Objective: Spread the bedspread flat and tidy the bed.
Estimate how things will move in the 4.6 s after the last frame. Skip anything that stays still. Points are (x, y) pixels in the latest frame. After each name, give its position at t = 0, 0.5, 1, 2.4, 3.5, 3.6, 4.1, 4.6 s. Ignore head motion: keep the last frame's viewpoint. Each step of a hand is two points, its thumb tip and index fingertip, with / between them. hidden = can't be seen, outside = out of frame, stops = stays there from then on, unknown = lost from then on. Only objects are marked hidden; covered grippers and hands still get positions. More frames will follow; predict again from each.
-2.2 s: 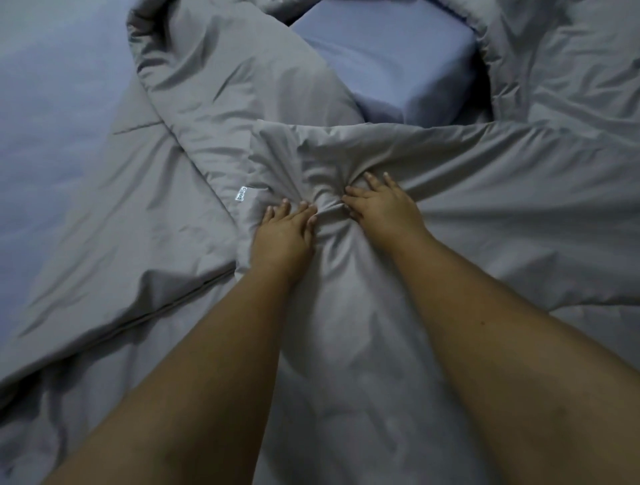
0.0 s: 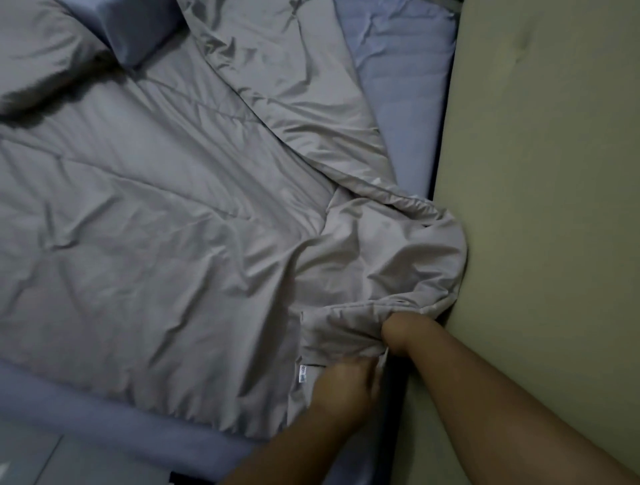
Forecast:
grey quilted bedspread: (190, 200) (217, 182) (250, 179) (285, 198) (310, 225) (312, 225) (276, 203) (150, 137)
left hand: (379, 362)/(377, 362) (305, 269)/(299, 249) (302, 277)/(298, 252) (305, 281)/(291, 264) (305, 284)/(296, 255) (306, 285)/(296, 256) (300, 283)/(289, 265) (207, 224)/(213, 208)

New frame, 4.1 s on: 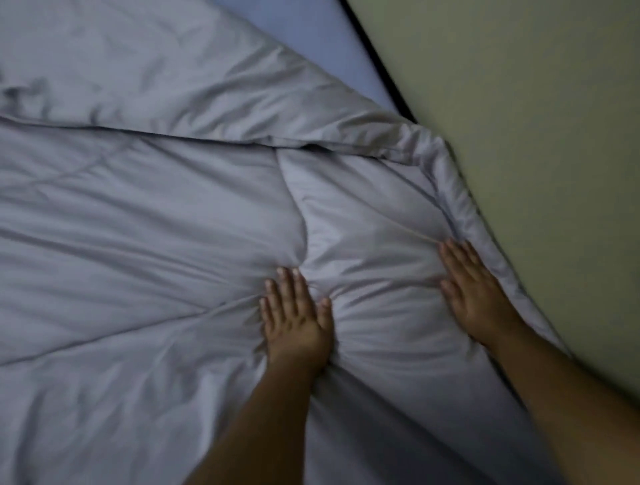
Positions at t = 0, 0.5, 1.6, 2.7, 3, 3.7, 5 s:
grey quilted bedspread: (220, 230) outside outside outside outside outside outside
left hand: (322, 298)/(294, 283) (156, 324)/(152, 295) outside outside outside outside outside
right hand: (444, 266)/(450, 248) (288, 256)/(328, 225) outside outside outside outside outside

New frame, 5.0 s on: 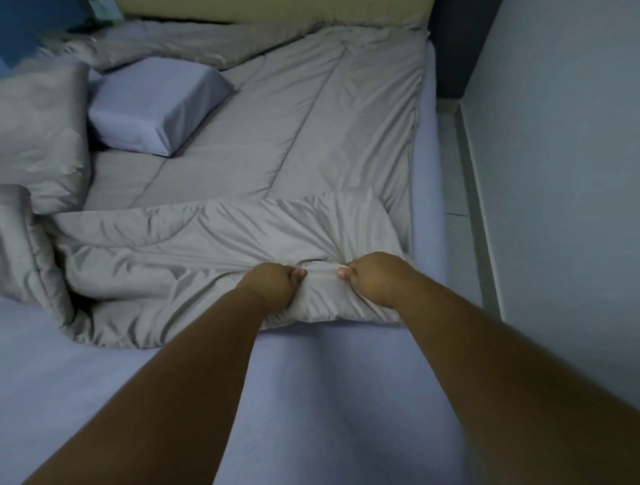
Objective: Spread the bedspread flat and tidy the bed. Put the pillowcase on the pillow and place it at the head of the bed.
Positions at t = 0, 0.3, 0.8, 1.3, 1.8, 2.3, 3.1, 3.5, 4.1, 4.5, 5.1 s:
grey quilted bedspread: (240, 170) (167, 190) (144, 347) (149, 360) (153, 332) (189, 322) (214, 345) (217, 347) (241, 170) stops
left hand: (302, 266)/(292, 278) (276, 395)/(254, 400) outside outside (202, 466)/(203, 405) (208, 459)/(205, 410) (254, 462)/(248, 416) (258, 461)/(253, 407) (242, 450)/(252, 395) (34, 276)/(40, 228) outside
right hand: (338, 268)/(346, 270) (326, 405)/(355, 392) outside outside outside (364, 463)/(394, 423) (409, 463)/(419, 421) (411, 439)/(435, 407) (392, 418)/(423, 400) (128, 256)/(196, 231) outside

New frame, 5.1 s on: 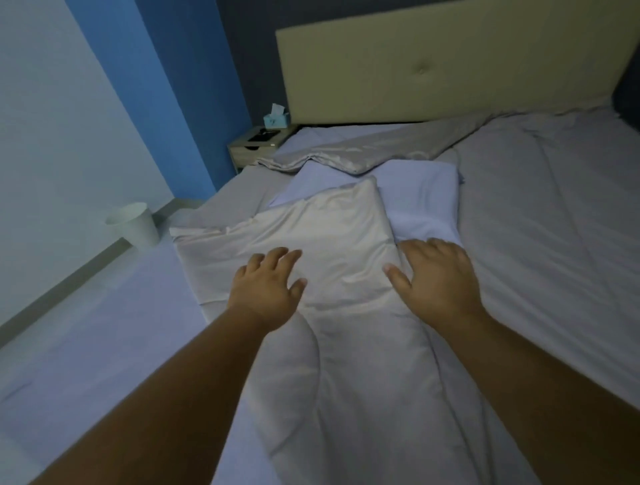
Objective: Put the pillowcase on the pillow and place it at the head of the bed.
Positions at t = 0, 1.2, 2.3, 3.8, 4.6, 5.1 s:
grey quilted bedspread: (430, 230) (375, 276) (366, 266) (241, 335) (167, 355) (152, 351)
left hand: (304, 277)/(298, 247) (316, 214)/(318, 197) (322, 194)/(316, 202) (31, 366)/(53, 362) outside/(23, 412) (48, 380)/(73, 360)
right hand: (390, 264)/(407, 255) (333, 211)/(349, 194) (360, 199)/(372, 207) (0, 426)/(36, 441) outside outside

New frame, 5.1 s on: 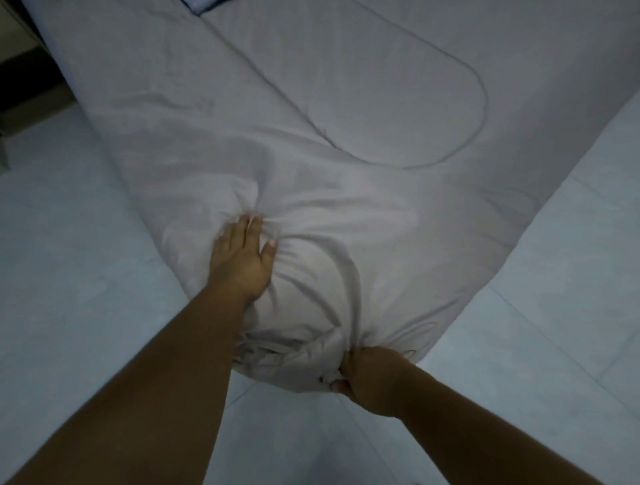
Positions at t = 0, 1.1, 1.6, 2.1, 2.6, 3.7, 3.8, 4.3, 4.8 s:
grey quilted bedspread: (320, 130) (334, 85) (309, 45) (250, 45) outside outside outside outside outside
left hand: (271, 239)/(257, 215) (253, 265)/(229, 249) (252, 247)/(242, 253) (177, 133)/(179, 116) (151, 25)/(152, 2) outside outside outside outside
right hand: (337, 383)/(353, 386) (317, 186)/(327, 163) (319, 185)/(336, 179) (261, 119)/(291, 110) (179, 13)/(214, 16) outside outside outside outside

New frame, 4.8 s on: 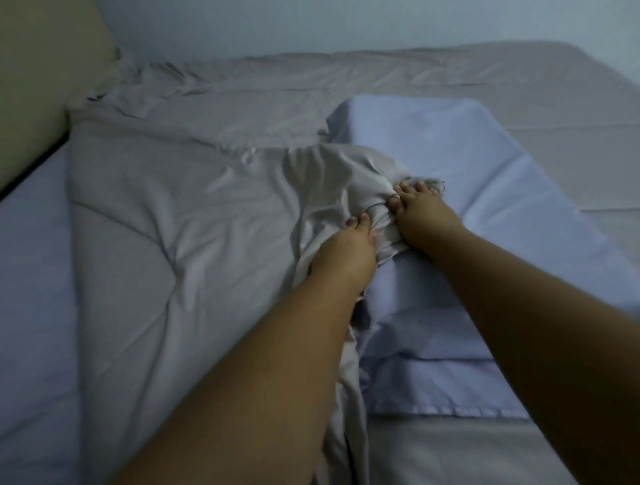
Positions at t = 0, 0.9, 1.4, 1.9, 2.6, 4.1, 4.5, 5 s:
grey quilted bedspread: (290, 210) (135, 196) outside outside outside outside outside (118, 399)
left hand: (369, 228)/(362, 208) outside outside outside outside outside outside outside
right hand: (392, 198)/(396, 183) outside outside outside outside outside outside outside

